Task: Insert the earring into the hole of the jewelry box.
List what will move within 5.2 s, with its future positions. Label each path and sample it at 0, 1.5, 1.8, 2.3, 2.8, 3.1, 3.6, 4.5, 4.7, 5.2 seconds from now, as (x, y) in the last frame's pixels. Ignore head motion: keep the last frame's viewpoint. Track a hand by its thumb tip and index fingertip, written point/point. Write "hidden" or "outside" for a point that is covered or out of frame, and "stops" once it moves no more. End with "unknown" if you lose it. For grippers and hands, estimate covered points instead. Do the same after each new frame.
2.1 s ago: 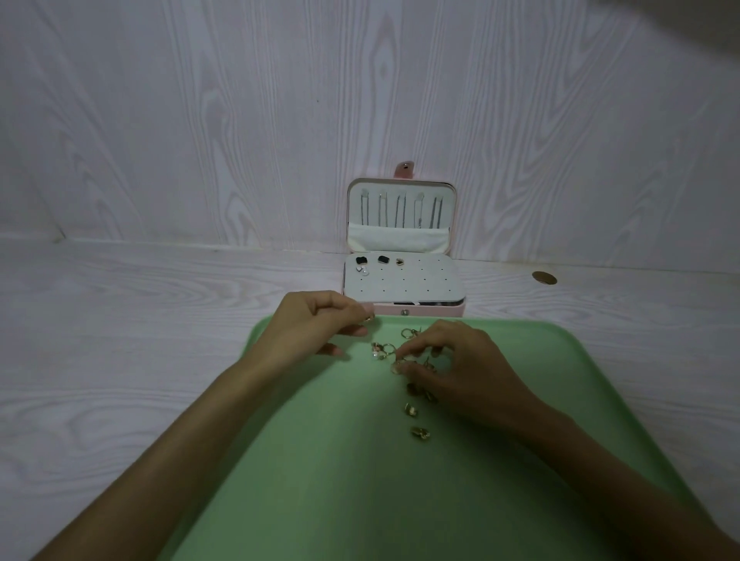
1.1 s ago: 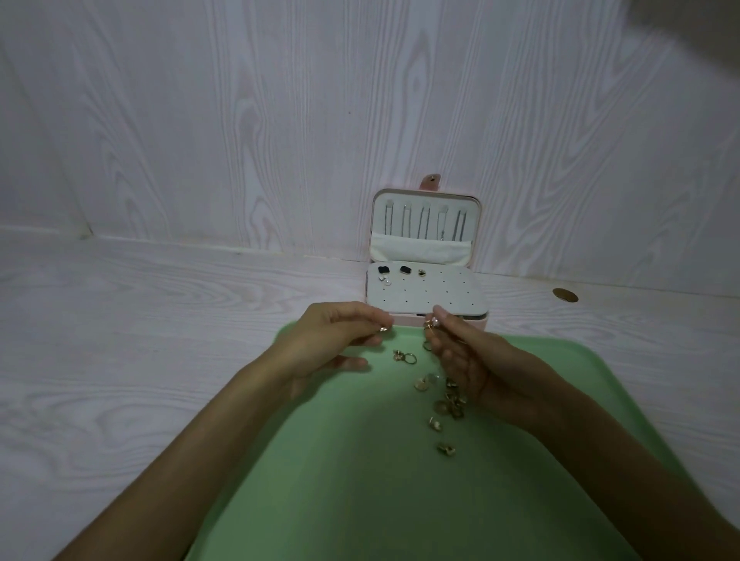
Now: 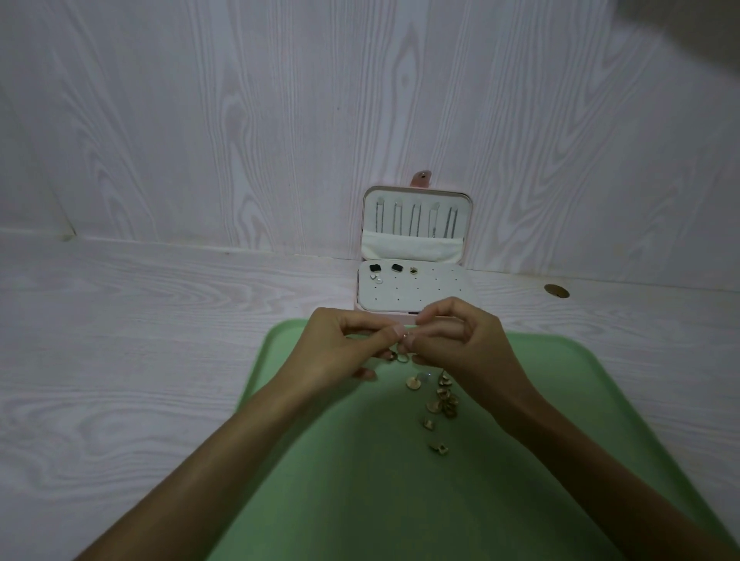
small silver-white stud earring: (405, 338) (398, 279) stops
gold and white rectangular earring: hidden hidden hidden hidden hidden hidden hidden (361, 316) (374, 320) (393, 327)
left hand: (402, 327)/(407, 326) (365, 304)/(367, 304) (367, 305)/(368, 305) (371, 308)/(371, 310) (371, 309)/(371, 311) (371, 310)/(371, 310) (373, 310)/(371, 311) (370, 319)/(365, 312) (371, 321)/(350, 314) (396, 328)/(367, 331)
right hand: (406, 340)/(413, 326) (394, 274)/(405, 280) (398, 273)/(398, 276) (390, 271)/(391, 278) (398, 273)/(412, 279) (397, 273)/(407, 277) (397, 273)/(406, 278) (390, 272)/(382, 291) (384, 310)/(372, 314) (396, 322)/(394, 316)

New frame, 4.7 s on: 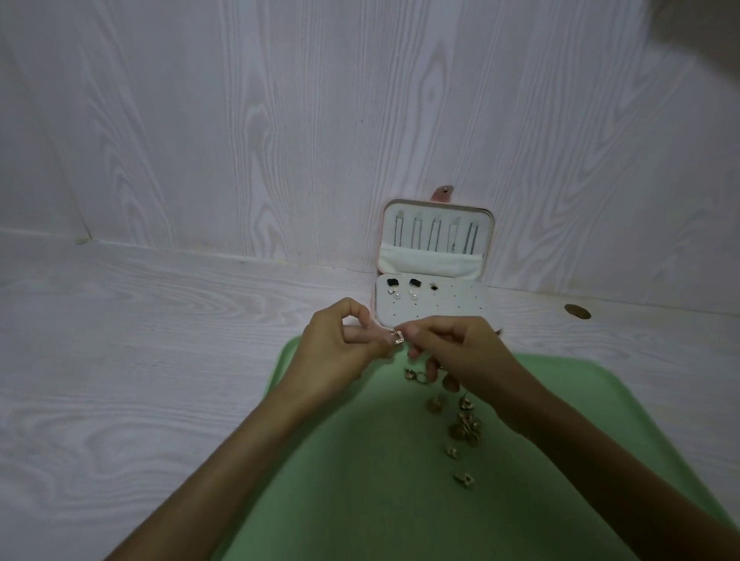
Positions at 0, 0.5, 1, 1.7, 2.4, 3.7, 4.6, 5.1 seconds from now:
gold and white rectangular earring: (398, 338) (415, 346) (421, 301) (397, 300) (393, 300) (395, 307) stops
small grey-blue stud earring: (442, 399) (442, 399) (442, 399) (442, 399) (442, 399) (442, 399) (453, 368) (480, 282)
left hand: (393, 338)/(372, 331) (420, 347)/(391, 350) (377, 297)/(377, 290) (388, 311)/(382, 291) (386, 309)/(387, 294) (401, 290)/(403, 284) (444, 370)/(456, 362) (385, 284)/(391, 276)
right hand: (406, 327)/(394, 331) (419, 340)/(416, 334) (420, 292)/(417, 290) (395, 293)/(393, 294) (390, 295)/(399, 306) (465, 405)/(454, 399) (453, 374)/(458, 364) (490, 285)/(482, 276)

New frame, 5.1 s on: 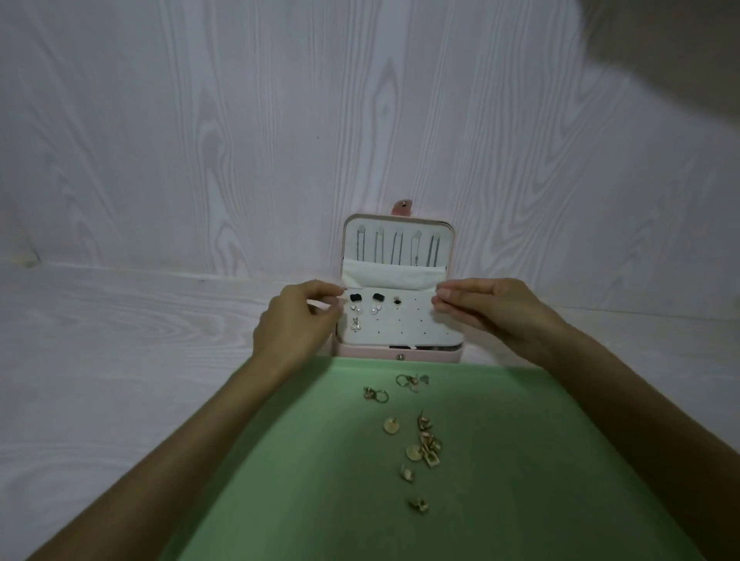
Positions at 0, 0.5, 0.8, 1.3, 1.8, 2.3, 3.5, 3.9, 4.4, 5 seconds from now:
white and gold heart earring: (424, 423) (424, 423) (424, 423) (424, 423) (423, 422) (420, 365) (444, 305) (441, 308) (430, 309) (421, 311)
left hand: (343, 301)/(349, 293) (358, 335)/(345, 300) (359, 333)/(345, 297) (356, 335)/(337, 296) (395, 397)/(401, 395) (425, 372)/(441, 399) (339, 330)/(335, 314) stops
right hand: (446, 298)/(439, 289) (442, 297)/(443, 301) (437, 296)/(442, 298) (438, 295)/(440, 296) (412, 410)/(415, 404) (416, 367)/(395, 376) (443, 305)/(445, 312) (440, 308)/(448, 315) (427, 308)/(447, 313) (421, 310)/(443, 311)

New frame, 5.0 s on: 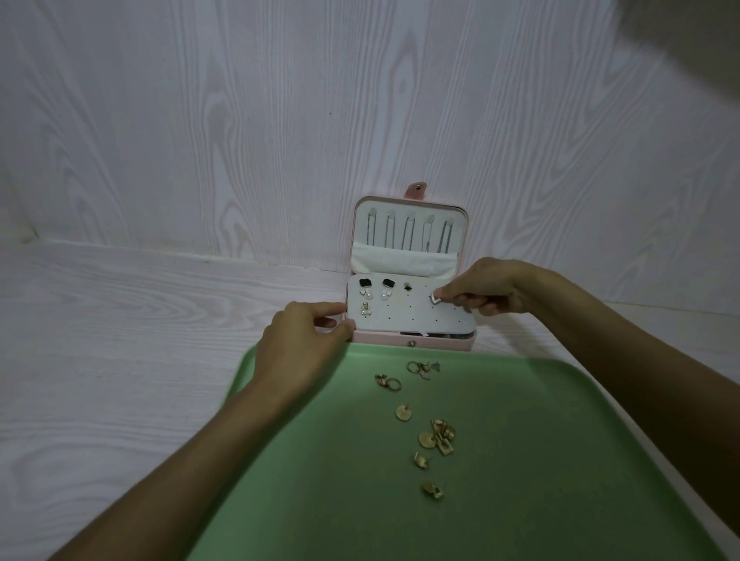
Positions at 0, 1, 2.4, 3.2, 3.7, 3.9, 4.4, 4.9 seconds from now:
dark red and gold earring: hidden hidden hidden (456, 414) (462, 392) (478, 379) (480, 366) (451, 327)
round black and gold earring: (428, 440) (428, 440) (428, 440) (425, 392) (423, 362) (414, 351) (402, 336) (372, 327)
left hand: (350, 318)/(346, 302) (352, 317)/(349, 302) (409, 398)/(416, 398) (458, 436)/(446, 415) (425, 364)/(436, 374) (423, 360)/(427, 363) (410, 351)/(419, 350) (376, 325)/(384, 328)
right hand: (433, 298)/(456, 299) (432, 298)/(451, 302) (457, 371)/(445, 381) (449, 407)/(450, 411) (466, 383)/(445, 388) (479, 364)/(463, 372) (481, 364)/(466, 358) (463, 336)/(443, 320)

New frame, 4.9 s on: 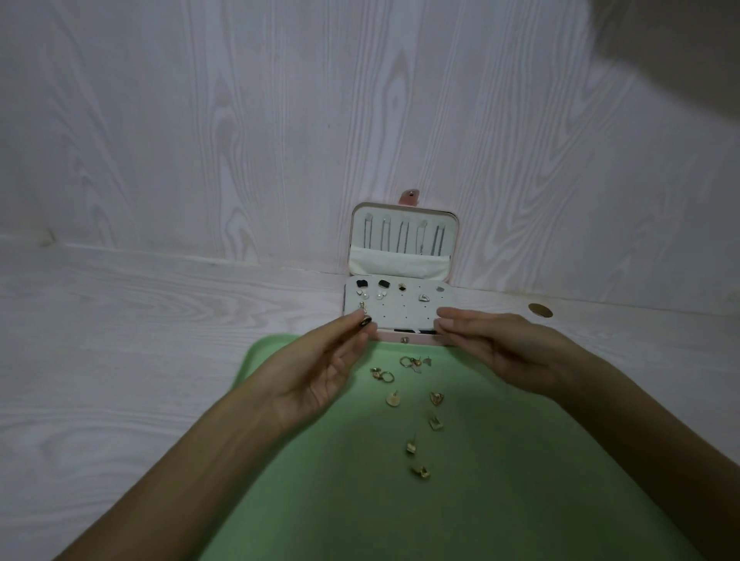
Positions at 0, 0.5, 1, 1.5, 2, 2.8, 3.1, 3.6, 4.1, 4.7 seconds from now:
dark red and gold earring: (438, 323) (393, 302) (366, 309) (369, 310) (363, 315) stops
round black and gold earring: (365, 322) (327, 301) (335, 302) (338, 304) (336, 304) (334, 310) (343, 315) (408, 317) (464, 309) (420, 309)
round black and gold earring: (393, 400) (393, 400) (393, 400) (393, 400) (393, 400) (393, 400) (393, 400) (393, 400) (393, 385) (353, 312)
left hand: (369, 319)/(376, 323) (331, 295)/(332, 305) (339, 293)/(342, 306) (342, 298)/(345, 309) (339, 298)/(343, 310) (334, 300)/(336, 317) (337, 297)/(354, 317) (401, 330)/(410, 323) (400, 371)/(400, 378) (357, 304)/(365, 311)
right hand: (448, 330)/(432, 316) (390, 296)/(392, 302) (362, 301)/(364, 319) (363, 308)/(384, 311) (357, 315)/(380, 324) (370, 311)/(381, 326) (347, 305)/(346, 306) (405, 310)/(403, 311) (464, 308)/(459, 301) (417, 308)/(421, 316)

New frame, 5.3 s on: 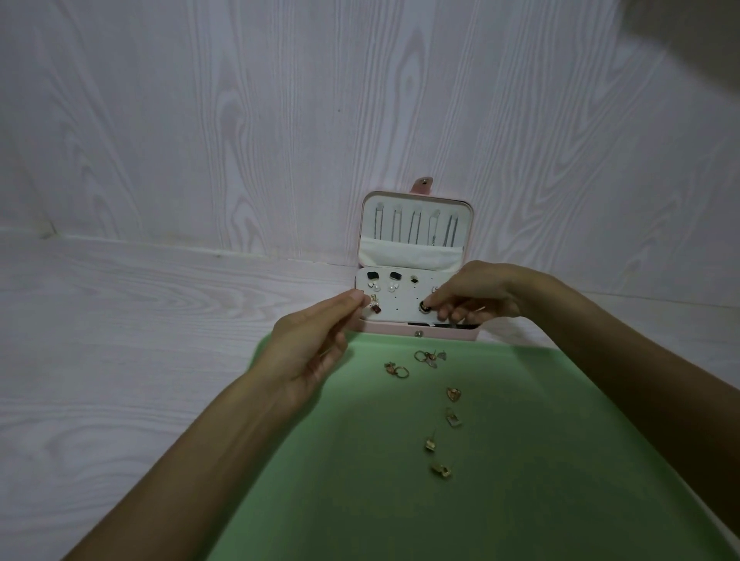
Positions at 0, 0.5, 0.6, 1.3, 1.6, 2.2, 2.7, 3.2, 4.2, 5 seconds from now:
round black and gold earring: (365, 300) (358, 290) (361, 287) (373, 298) (384, 316) (445, 277) (447, 306) (444, 313) (454, 316) (454, 316)
gold heart earring: (453, 394) (453, 394) (453, 394) (453, 394) (453, 394) (453, 394) (453, 394) (453, 394) (453, 398) (438, 368)
left hand: (364, 299)/(366, 297) (360, 284)/(370, 296) (363, 282)/(371, 294) (369, 303)/(374, 294) (380, 313)/(381, 299) (386, 324)/(391, 323) (397, 365)/(395, 348) (398, 371)/(392, 347) (450, 444)/(446, 432) (450, 382)/(453, 375)
right hand: (422, 307)/(427, 315) (424, 308)/(425, 312) (424, 310)/(427, 314) (425, 279)/(423, 286) (388, 309)/(378, 292) (449, 281)/(444, 284) (444, 309)/(455, 315) (445, 311)/(446, 310) (451, 399)/(447, 395) (441, 365)/(429, 366)

